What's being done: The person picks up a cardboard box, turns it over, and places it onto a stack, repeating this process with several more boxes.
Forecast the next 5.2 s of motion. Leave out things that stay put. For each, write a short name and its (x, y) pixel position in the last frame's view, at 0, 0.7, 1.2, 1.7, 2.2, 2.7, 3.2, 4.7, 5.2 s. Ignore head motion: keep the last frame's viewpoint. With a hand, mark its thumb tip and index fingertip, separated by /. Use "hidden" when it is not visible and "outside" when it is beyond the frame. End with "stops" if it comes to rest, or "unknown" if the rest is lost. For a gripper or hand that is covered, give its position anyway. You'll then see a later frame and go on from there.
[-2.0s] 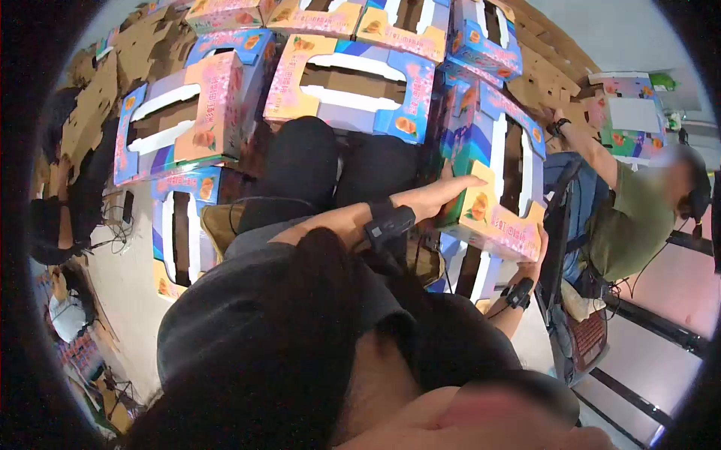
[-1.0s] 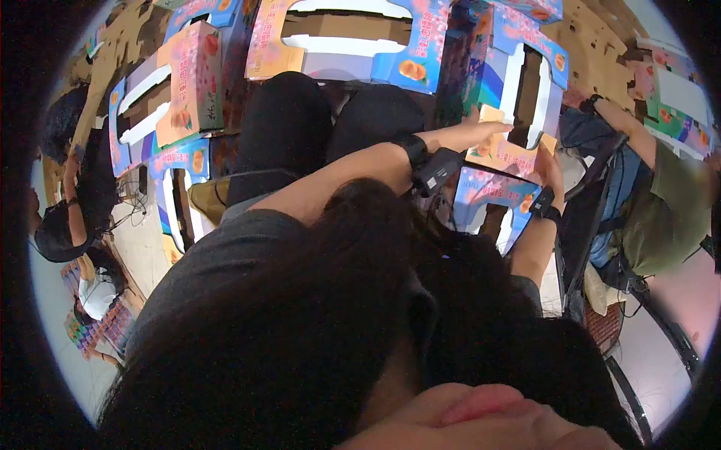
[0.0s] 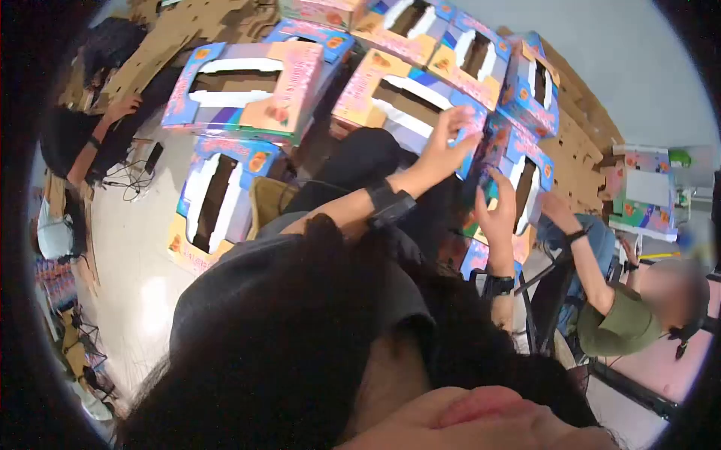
colorful peach-print cardboard box: (240, 87) (240, 87) (247, 82) (238, 30) (386, 164) (380, 163) (380, 161) (467, 201) (466, 210)
left hand: (477, 138)/(465, 108) (301, 102)/(265, 80) (295, 103)/(270, 90) (290, 146)/(250, 101) (352, 295)/(366, 250) (311, 215)/(298, 137) (306, 202)/(310, 179) (316, 266)/(339, 146) (332, 272)/(360, 149)
right hand: (481, 189)/(493, 170) (360, 177)/(357, 157) (364, 181)/(361, 158) (378, 175)/(384, 157) (464, 206)/(448, 192) (439, 234)/(444, 193) (437, 234)/(447, 193) (565, 275)/(568, 226) (557, 268)/(560, 222)

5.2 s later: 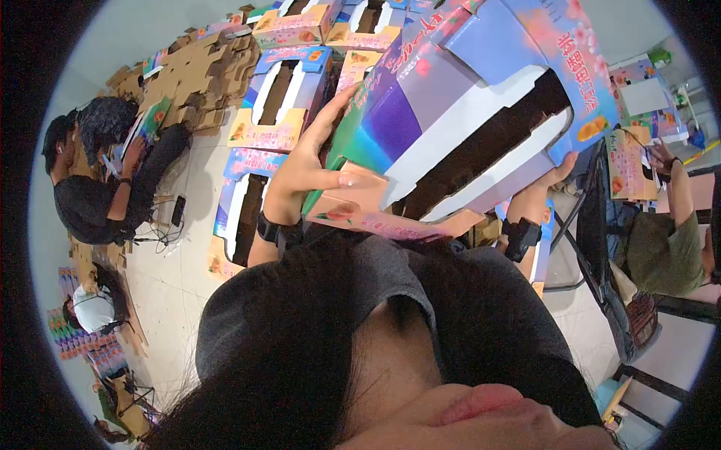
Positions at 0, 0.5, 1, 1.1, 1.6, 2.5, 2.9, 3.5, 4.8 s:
colorful peach-print cardboard box: (467, 129) (463, 114) (384, 88) (379, 82) (371, 78) (551, 133) (529, 124) (524, 134) (515, 131)
left hand: (356, 181)/(355, 88) (338, 159)/(337, 107) (303, 130)/(306, 149) (301, 130)/(304, 148) (302, 130)/(308, 137) (541, 162)/(523, 130) (522, 154)/(496, 136) (523, 170)/(489, 155) (373, 67)/(362, 51)
right hand: (572, 154)/(557, 119) (581, 157)/(561, 124) (459, 187)/(452, 124) (431, 194)/(443, 130) (416, 188)/(465, 121) (585, 190)/(577, 185) (570, 165)/(560, 165) (551, 169)/(554, 175) (483, 170)/(491, 164)

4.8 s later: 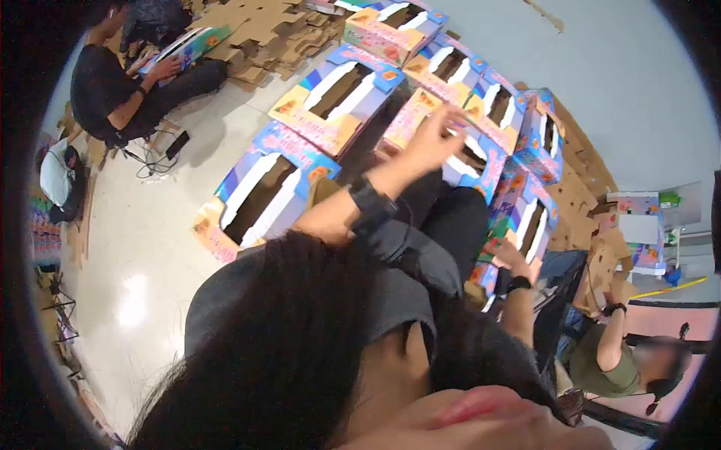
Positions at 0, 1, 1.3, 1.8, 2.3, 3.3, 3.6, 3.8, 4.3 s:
left hand: (465, 135)/(463, 115) (322, 191)/(317, 151) (321, 190)/(317, 150) (322, 186)/(313, 144) (243, 152)/(230, 159) (239, 171)/(232, 187) (257, 193)/(234, 158) (250, 197)/(234, 162) (239, 191)/(225, 156)
right hand: (486, 248)/(493, 245) (454, 192)/(463, 184) (456, 191)/(465, 183) (457, 190)/(465, 183) (457, 189)/(465, 182) stops

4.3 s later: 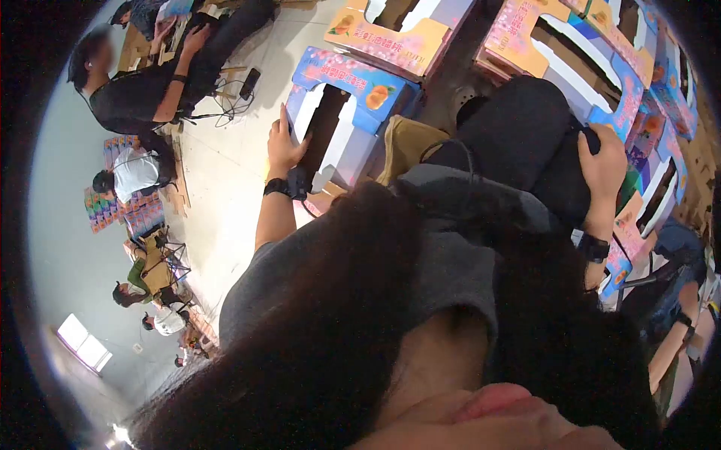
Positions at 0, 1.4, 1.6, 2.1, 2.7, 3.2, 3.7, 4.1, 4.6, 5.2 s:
left hand: (310, 135)/(282, 105) (253, 166)/(260, 172) (263, 193)/(280, 191) (305, 194)/(323, 190) (313, 193)/(330, 189) (317, 187)/(332, 184) (300, 190)/(312, 189) (235, 186)/(236, 191) (426, 41)/(416, 2) (445, 42)/(422, 10)
right hand: (586, 134)/(595, 124) (584, 128)/(594, 121) (585, 130)/(593, 124) (588, 138)/(596, 129) (585, 133)/(593, 124) (584, 134)/(593, 126) (583, 138)/(594, 132) (583, 148)/(595, 141) (590, 145)/(596, 143) (588, 129)/(591, 131)

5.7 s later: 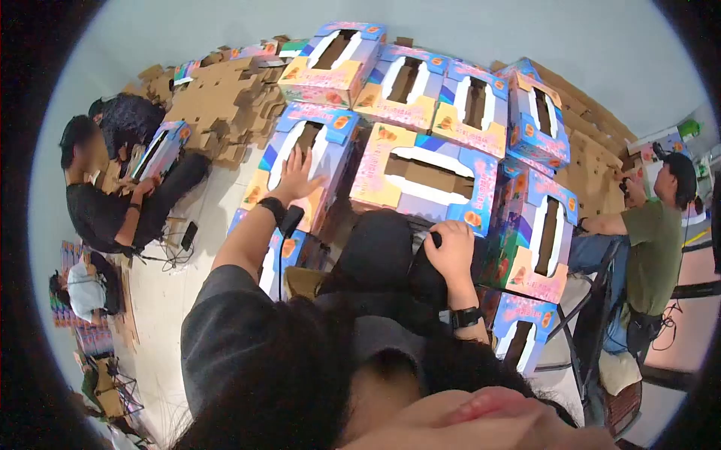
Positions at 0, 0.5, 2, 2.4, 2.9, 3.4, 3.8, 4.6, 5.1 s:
colorful peach-print cardboard box: (333, 58) (336, 55) (329, 45) (329, 92) (390, 160) (382, 197) (373, 193) (426, 155) (534, 189)
left hand: (325, 178)/(308, 148) (358, 96)/(342, 69) (345, 99)/(321, 72) (335, 201)/(291, 156) (371, 305)/(347, 279) (372, 324)/(330, 281) (272, 309)/(251, 243) (315, 328)/(270, 265) (447, 290)/(439, 239)
right hand: (430, 236)/(436, 233) (446, 223)/(450, 220) (431, 225)/(433, 227) (433, 239)/(437, 239) (397, 291)/(420, 243) (402, 282)/(405, 250) (401, 310)/(410, 260) (472, 236)/(473, 202) (552, 325)/(548, 283)

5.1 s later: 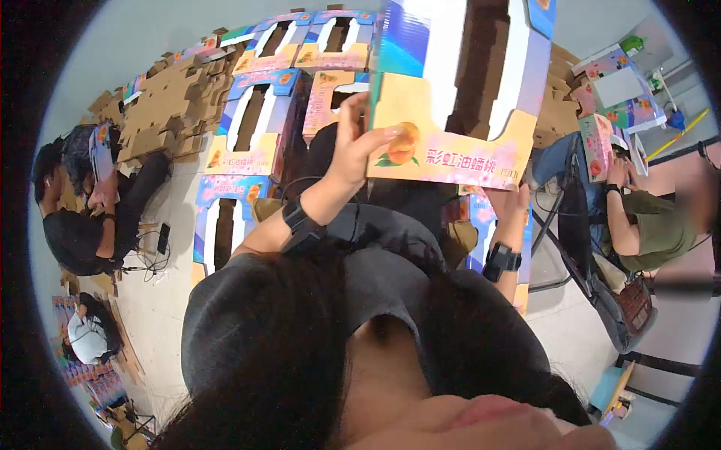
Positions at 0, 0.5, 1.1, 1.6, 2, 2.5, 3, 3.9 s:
colorful peach-print cardboard box: (464, 73) (511, 129) (499, 119) (493, 128) stops
left hand: (394, 129)/(376, 97) (485, 171)/(462, 143) (489, 167)/(485, 167) (487, 189)/(481, 177) (487, 190)/(477, 180) (489, 197)/(488, 195) (489, 200)/(490, 200) (484, 190)/(469, 197)
right hand: (524, 182)/(505, 149) (556, 205)/(545, 196) (549, 170)/(539, 167) (539, 175)/(531, 177) (533, 176)/(528, 183) (515, 175)/(523, 190) (510, 172)/(528, 180) (511, 178)/(535, 181)

